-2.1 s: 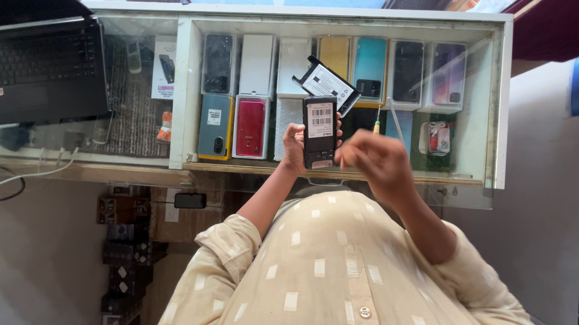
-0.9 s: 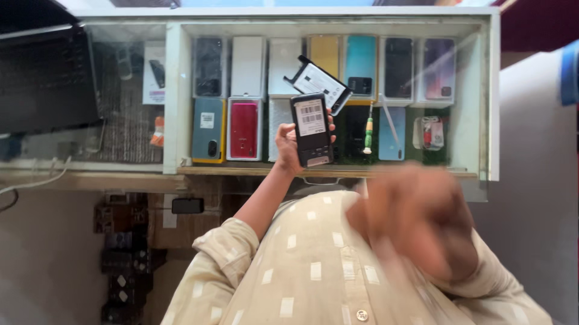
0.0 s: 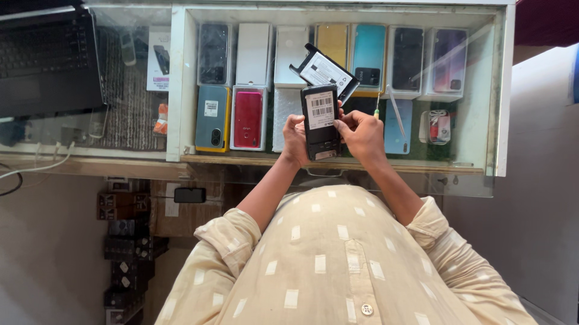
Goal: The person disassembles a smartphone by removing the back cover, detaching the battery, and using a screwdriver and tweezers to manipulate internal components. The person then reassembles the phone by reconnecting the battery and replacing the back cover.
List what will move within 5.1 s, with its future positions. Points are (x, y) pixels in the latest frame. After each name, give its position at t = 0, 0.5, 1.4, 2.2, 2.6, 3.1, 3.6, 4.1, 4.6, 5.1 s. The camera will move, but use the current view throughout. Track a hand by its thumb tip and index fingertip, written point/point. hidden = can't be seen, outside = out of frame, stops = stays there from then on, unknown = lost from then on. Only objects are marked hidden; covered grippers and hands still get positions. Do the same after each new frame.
smartphone body with barcode label: (321, 122) (319, 124) (315, 124) (319, 120) (315, 121) (310, 117) (308, 113) (303, 117) (302, 122) (297, 128)
black plastic phone midframe: (324, 146) (323, 147) (320, 147) (325, 124) (324, 120) (318, 119) (324, 114) (349, 111) (383, 105) (374, 101)
left hand: (300, 115)/(336, 103) (292, 103)/(332, 103) (288, 102)/(327, 103) (308, 104)/(327, 104) (301, 103)/(326, 102) (291, 98)/(318, 91) (299, 105)/(318, 93) (277, 100)/(306, 88) (262, 105)/(310, 95) (260, 108)/(310, 100)
right hand: (335, 121)/(338, 123) (332, 123)/(339, 127) (330, 124)/(335, 124) (320, 133)/(325, 132) (318, 134)/(324, 131) (335, 122)/(342, 108) (313, 144)/(334, 104) (338, 135)/(347, 95) (395, 111)/(371, 96) (388, 112)/(383, 96)

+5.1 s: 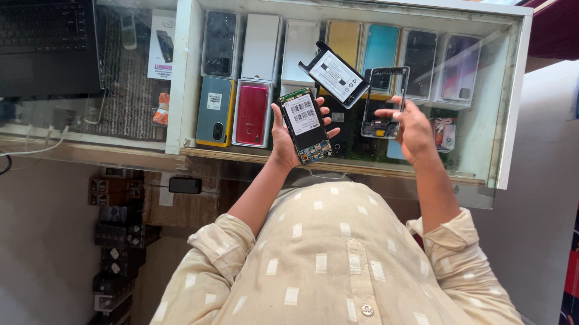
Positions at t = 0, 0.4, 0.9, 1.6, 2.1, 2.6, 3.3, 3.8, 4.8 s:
smartphone body with barcode label: (305, 125) (305, 125) (323, 118) (338, 122) (336, 143) (339, 142) (338, 116) (324, 117) (328, 120)
left hand: (269, 103)/(320, 98) (270, 102)/(319, 96) (286, 95)/(331, 84) (307, 109)/(325, 108) (324, 134)/(331, 122) (330, 136)/(333, 129) (283, 122)/(328, 113) (342, 134)/(339, 130) (343, 140)/(341, 137)
right hand: (398, 115)/(393, 99) (389, 99)/(409, 87) (376, 128)/(370, 122) (377, 134)/(367, 135) (378, 137)/(371, 137) (377, 140)/(373, 132) (376, 127)/(370, 126) (366, 128)/(365, 122) (359, 133)/(357, 132)

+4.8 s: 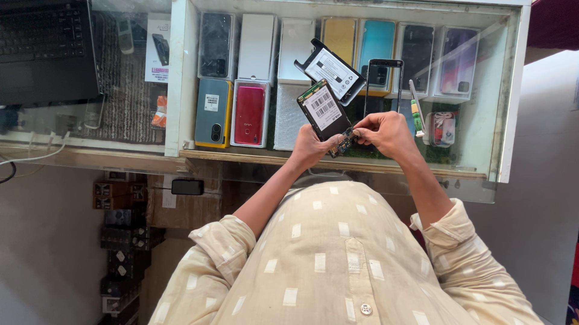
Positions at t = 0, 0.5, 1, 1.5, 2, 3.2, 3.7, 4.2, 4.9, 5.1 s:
left hand: (342, 137)/(340, 134) (342, 137)/(339, 133) (342, 136)/(340, 131) (342, 137)/(339, 132) (341, 137)/(340, 131) (340, 135)/(339, 129) (340, 134)/(339, 128) (340, 134)/(339, 127) (335, 131)/(337, 122) (334, 127)/(336, 121)

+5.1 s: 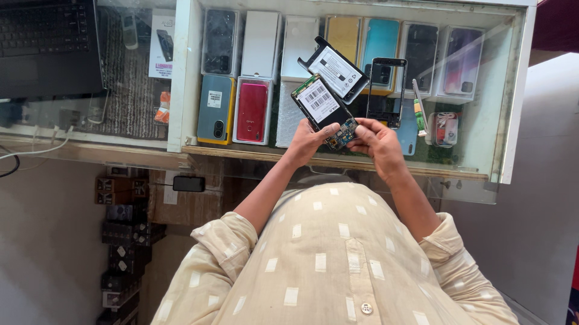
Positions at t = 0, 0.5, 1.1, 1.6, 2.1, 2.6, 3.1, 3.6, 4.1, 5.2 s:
smartphone body with barcode label: (325, 112) (333, 111) (346, 157) (344, 143) (346, 141) (339, 139) (340, 139) (350, 153) (355, 198) (352, 206)
metal tweezers: (420, 104) (420, 104) (420, 104) (420, 104) (420, 104) (420, 104) (424, 101) (448, 110) (466, 141) (481, 156)
left hand: (336, 126)/(338, 120) (312, 115)/(329, 114) (346, 127)/(355, 126) (341, 118)/(347, 115) (342, 117)/(348, 114) (335, 113)/(340, 108) (334, 111)/(339, 105) (346, 119)/(353, 114) (365, 150)/(375, 146) (369, 158)/(378, 156)
right hand: (360, 129)/(353, 123) (371, 119)/(365, 117) (371, 103)/(355, 112) (399, 115)/(396, 112) (372, 126)/(370, 120) (416, 117)/(419, 116) (425, 113)/(429, 113) (435, 114)/(437, 106) (434, 157)/(448, 142) (442, 174)/(455, 161)

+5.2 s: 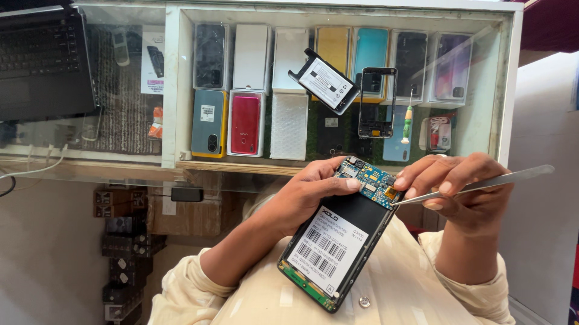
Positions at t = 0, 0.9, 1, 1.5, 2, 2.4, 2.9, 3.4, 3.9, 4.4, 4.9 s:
smartphone body with barcode label: (341, 233) (337, 230) (337, 231) (342, 222) (345, 201) (346, 203) (344, 201) (345, 205) (344, 210) stops
metal tweezers: (473, 186) (458, 190) (461, 191) (458, 192) (433, 200) (407, 202) (412, 213) (489, 196) (477, 192) (443, 222) (437, 223)
left hand: (357, 183)/(367, 178) (352, 179)/(366, 175) (351, 180)/(365, 175) (352, 178)/(362, 169) (339, 168)/(350, 146) (343, 168)/(353, 151) (338, 166)/(349, 145) (337, 166)/(348, 152) (338, 168)/(351, 153) (341, 170)/(353, 156) (344, 171)/(354, 156)
right hand: (433, 199)/(447, 186) (423, 199)/(440, 184) (424, 198)/(439, 184) (421, 194)/(436, 182) (395, 173)/(388, 157) (387, 166)/(379, 163) (386, 175)/(391, 173) (445, 168)/(427, 168) (491, 170)/(447, 168) (408, 187)/(413, 178) (402, 180)/(409, 179)

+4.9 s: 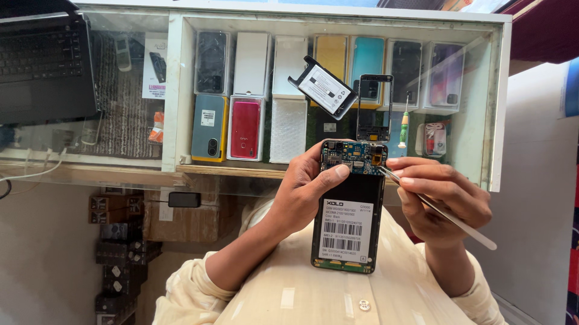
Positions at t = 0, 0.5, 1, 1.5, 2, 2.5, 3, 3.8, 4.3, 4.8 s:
metal tweezers: (438, 208) (439, 206) (443, 211) (438, 213) (435, 213) (434, 213) (430, 200) (452, 194) (453, 195) (449, 176)
right hand: (401, 177)/(408, 176) (404, 180)/(411, 175) (408, 179)/(409, 178) (405, 184)/(408, 180) (405, 182)/(412, 180) (402, 184)/(407, 180) (395, 180)/(403, 173) (419, 177)/(416, 175) (419, 180)/(417, 175) (419, 170)/(413, 172)

